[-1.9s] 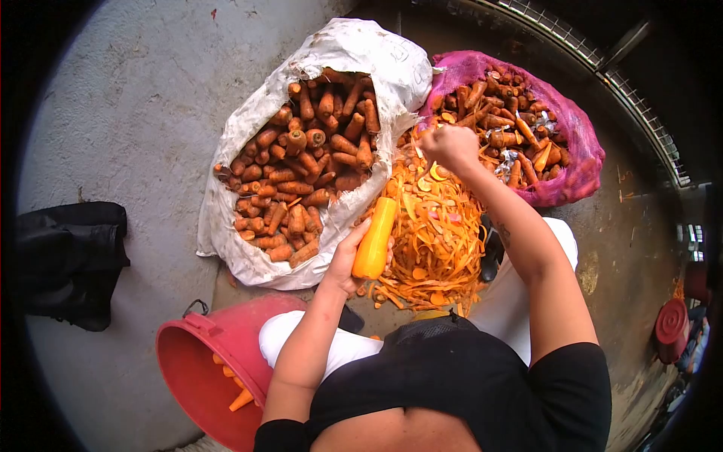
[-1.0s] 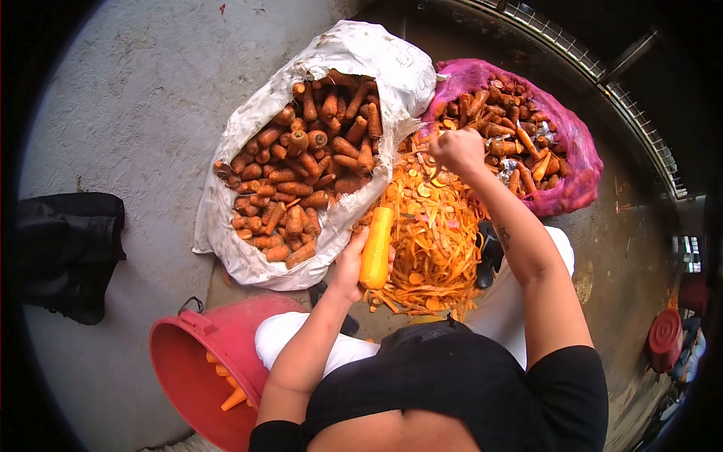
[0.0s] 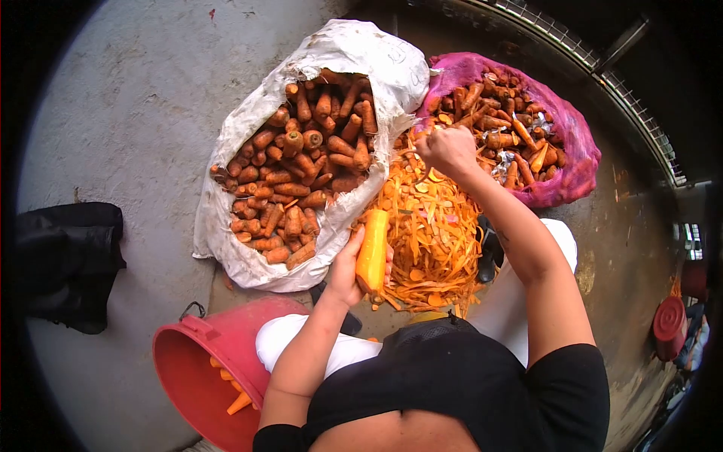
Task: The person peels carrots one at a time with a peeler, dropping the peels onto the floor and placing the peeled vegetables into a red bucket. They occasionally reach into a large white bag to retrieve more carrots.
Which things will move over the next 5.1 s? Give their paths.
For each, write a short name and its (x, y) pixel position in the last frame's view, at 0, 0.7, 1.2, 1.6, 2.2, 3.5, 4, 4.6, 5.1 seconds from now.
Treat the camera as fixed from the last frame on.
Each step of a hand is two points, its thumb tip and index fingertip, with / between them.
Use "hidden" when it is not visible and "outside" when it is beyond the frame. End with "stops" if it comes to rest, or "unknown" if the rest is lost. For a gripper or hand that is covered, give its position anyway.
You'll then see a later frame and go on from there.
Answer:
thick peeled carrot: (373, 251) (358, 236) (349, 223) (352, 221) (357, 217) (392, 277) (389, 270) (393, 278) (398, 277)
pale Y-shaped peeler: (424, 169) (417, 187) (420, 231) (418, 231) (431, 235) stops
small knife with pink handle: hidden hidden hidden hidden (432, 202) (445, 260) (430, 286) (426, 282) (429, 277)
left hand: (359, 228)/(386, 232) (350, 219)/(354, 217) (343, 207)/(342, 208) (341, 208)/(342, 207) (339, 205)/(347, 208) (412, 293)/(395, 264) (405, 287)/(394, 267) (400, 293)/(386, 275) (404, 294)/(393, 270)
right hand: (424, 139)/(436, 153) (413, 176)/(426, 194) (423, 224)/(437, 215) (430, 226)/(445, 210) (436, 225)/(448, 208) (455, 283)/(449, 264) (450, 303)/(444, 293) (444, 299)/(430, 283) (447, 291)/(434, 282)

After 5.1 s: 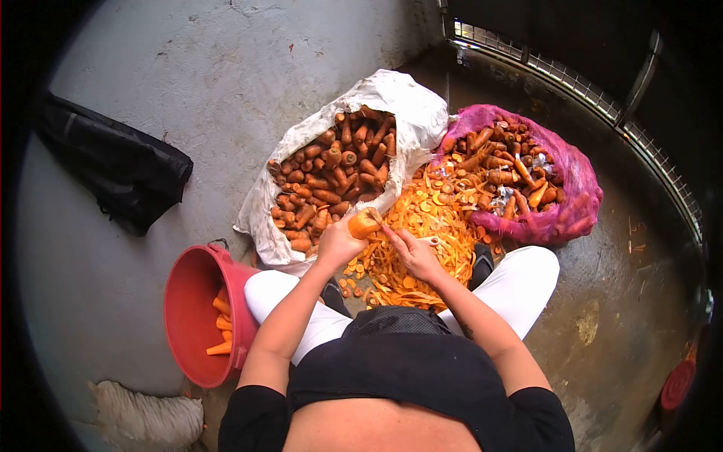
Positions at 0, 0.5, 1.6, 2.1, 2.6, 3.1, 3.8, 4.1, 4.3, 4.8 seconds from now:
thick peeled carrot: (363, 224) (360, 228) (360, 224) (360, 229) (366, 243) (362, 231) (367, 233) (357, 229) (360, 230) (365, 235)
small knife with pink handle: (383, 226) (382, 227) (372, 229) (379, 232) (409, 233) (376, 233) (386, 228) (419, 221) (392, 228) (377, 234)
left hand: (365, 237)/(361, 219) (363, 249)/(366, 238) (363, 236)/(358, 228) (359, 238)/(352, 229) (367, 260)/(367, 249) (355, 238)/(350, 229) (355, 244)/(353, 232) (350, 237)/(348, 222) (352, 239)/(348, 220) (364, 245)/(355, 234)
right hand: (393, 237)/(390, 236) (393, 237)/(392, 236) (386, 242)/(397, 242) (389, 243)/(399, 243) (417, 234)/(424, 236) (386, 246)/(395, 246) (395, 238)/(404, 241) (419, 222)/(420, 231) (398, 238)/(405, 241) (388, 247)/(401, 245)

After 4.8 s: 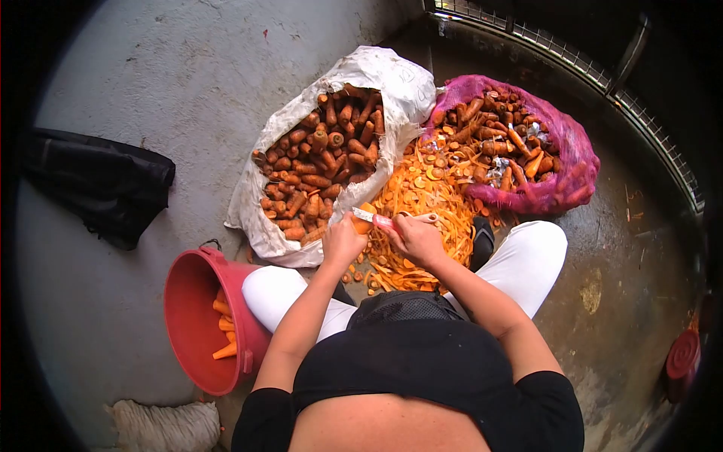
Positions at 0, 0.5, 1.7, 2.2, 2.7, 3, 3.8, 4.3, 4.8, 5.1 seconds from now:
thick peeled carrot: (361, 220) (359, 223) (345, 243) (347, 232) (346, 230) (336, 240) (194, 259) hidden hidden hidden
small knife with pink handle: (374, 218) (438, 193) (396, 210) (361, 232) (390, 221) (408, 216) (397, 225) (388, 217) (379, 209) (350, 176)
left hand: (361, 231)/(350, 220) (362, 234)/(351, 218) (354, 241)/(358, 228) (357, 238)/(349, 226) (355, 237)/(347, 225) (322, 220)/(346, 221) (172, 263)/(177, 254) (195, 222)/(184, 222) (286, 202)/(285, 191) (299, 210)/(295, 203)
right hand: (388, 231)/(400, 228) (437, 191)/(448, 201) (399, 216)/(397, 218) (372, 242)/(379, 243) (395, 230)/(396, 221) (417, 218)/(415, 240) (404, 230)/(408, 248) (402, 233)/(415, 245) (375, 215)/(387, 216) (355, 181)/(360, 173)

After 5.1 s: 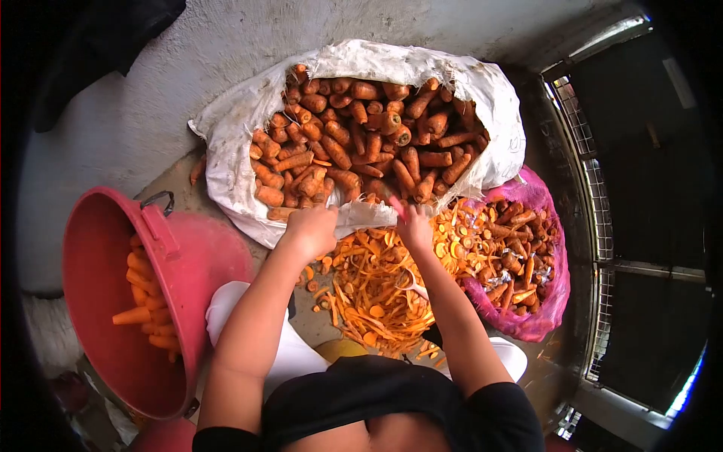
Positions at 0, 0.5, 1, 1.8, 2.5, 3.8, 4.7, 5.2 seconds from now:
long tapered carrot: hidden (427, 175) (435, 208) (421, 282) (425, 263) (411, 257) (417, 278) (413, 261)
small knife with pink handle: (394, 203) (426, 173) (477, 222) (484, 283) (458, 285) (409, 294) (451, 286) (420, 295)
left hand: (332, 236)/(327, 214) (345, 227)/(335, 210) (407, 216)/(394, 208) (441, 261)/(443, 276) (440, 276)/(419, 253) (402, 243)/(415, 253) (419, 259)/(428, 268) (405, 248)/(419, 258)
right hand: (397, 215)/(407, 211) (418, 192)/(438, 181) (452, 241)/(454, 221) (484, 300)/(464, 289) (463, 297)/(447, 292) (423, 313)/(424, 304) (465, 291)/(444, 308) (430, 315)/(427, 307)

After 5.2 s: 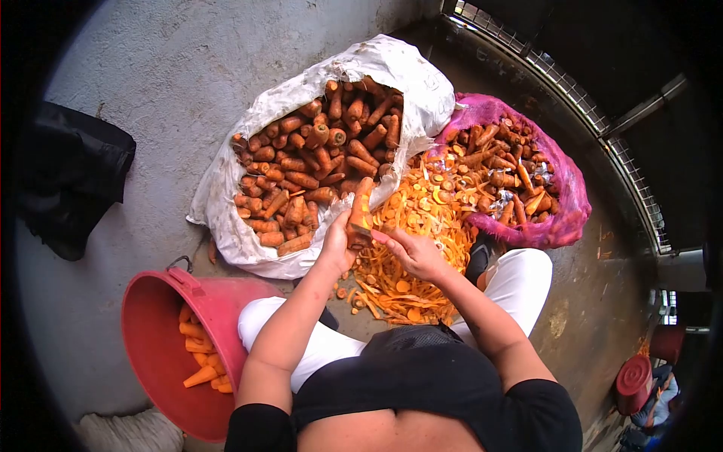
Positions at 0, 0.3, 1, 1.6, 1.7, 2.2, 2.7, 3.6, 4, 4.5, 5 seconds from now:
small knife with pink handle: (372, 233) (374, 228) (454, 170) (407, 196) (414, 195) (487, 188) (449, 190) (492, 190) (481, 177) (451, 192) (449, 207)
left hand: (347, 207)/(365, 209) (348, 209)/(365, 208) (351, 205)/(375, 207) (351, 213)/(370, 209) (352, 211)/(369, 210) (353, 215)/(371, 217) (363, 205)/(366, 199) (355, 204)/(373, 210) (350, 206)/(367, 209) (350, 208)/(367, 209) (355, 202)/(373, 208)
right hand: (387, 243)/(390, 242) (387, 242)/(392, 236) (428, 204)/(413, 223) (390, 242)/(401, 240) (391, 238)/(401, 236) (422, 219)/(431, 214) (383, 219)/(383, 227) (423, 213)/(433, 208) (405, 221)/(410, 219) (392, 228)/(400, 229) (430, 219)/(444, 223)

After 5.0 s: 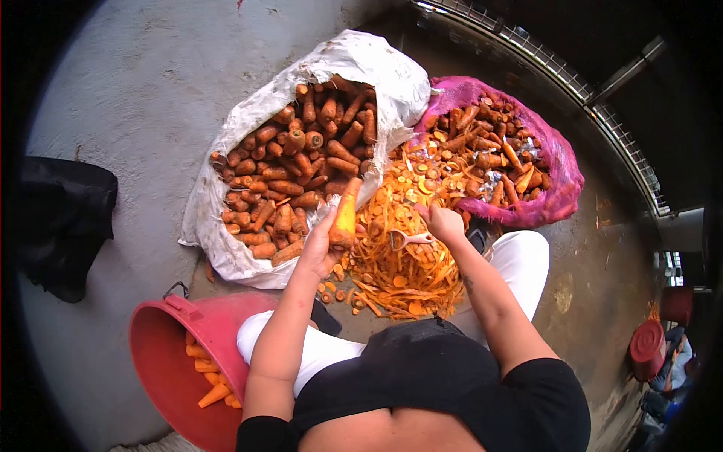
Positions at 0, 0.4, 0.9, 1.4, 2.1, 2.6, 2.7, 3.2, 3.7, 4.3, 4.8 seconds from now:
long tapered carrot: (346, 215) (346, 215) (343, 215) (351, 210) (366, 211) (368, 213) (369, 214) (373, 215) (371, 223) (366, 219) (371, 226)
pale Y-shaped peeler: (409, 240) (409, 240) (404, 237) (404, 183) (395, 211) (393, 213) (392, 215) (396, 221) (394, 221) (392, 222) (425, 164)
small knife with pink handle: (419, 208) (402, 194) (451, 173) stops
left hand: (332, 208)/(353, 211) (334, 207)/(356, 209) (331, 205)/(349, 208) (338, 200)/(356, 203) (358, 204)/(374, 201) (361, 207)/(374, 206) (360, 207)/(373, 206) (365, 209)/(381, 207) (361, 213)/(385, 215) (358, 213)/(374, 213) (364, 217)/(380, 224)
right hand: (417, 212)/(432, 213) (412, 218)/(418, 209) (413, 243)/(416, 230) (407, 189)/(406, 196) (382, 191)/(402, 203) (383, 196)/(405, 206) (382, 197)/(404, 208) (385, 200)/(404, 211) (428, 136)/(434, 156) (379, 203)/(395, 214) (418, 140)/(429, 158)

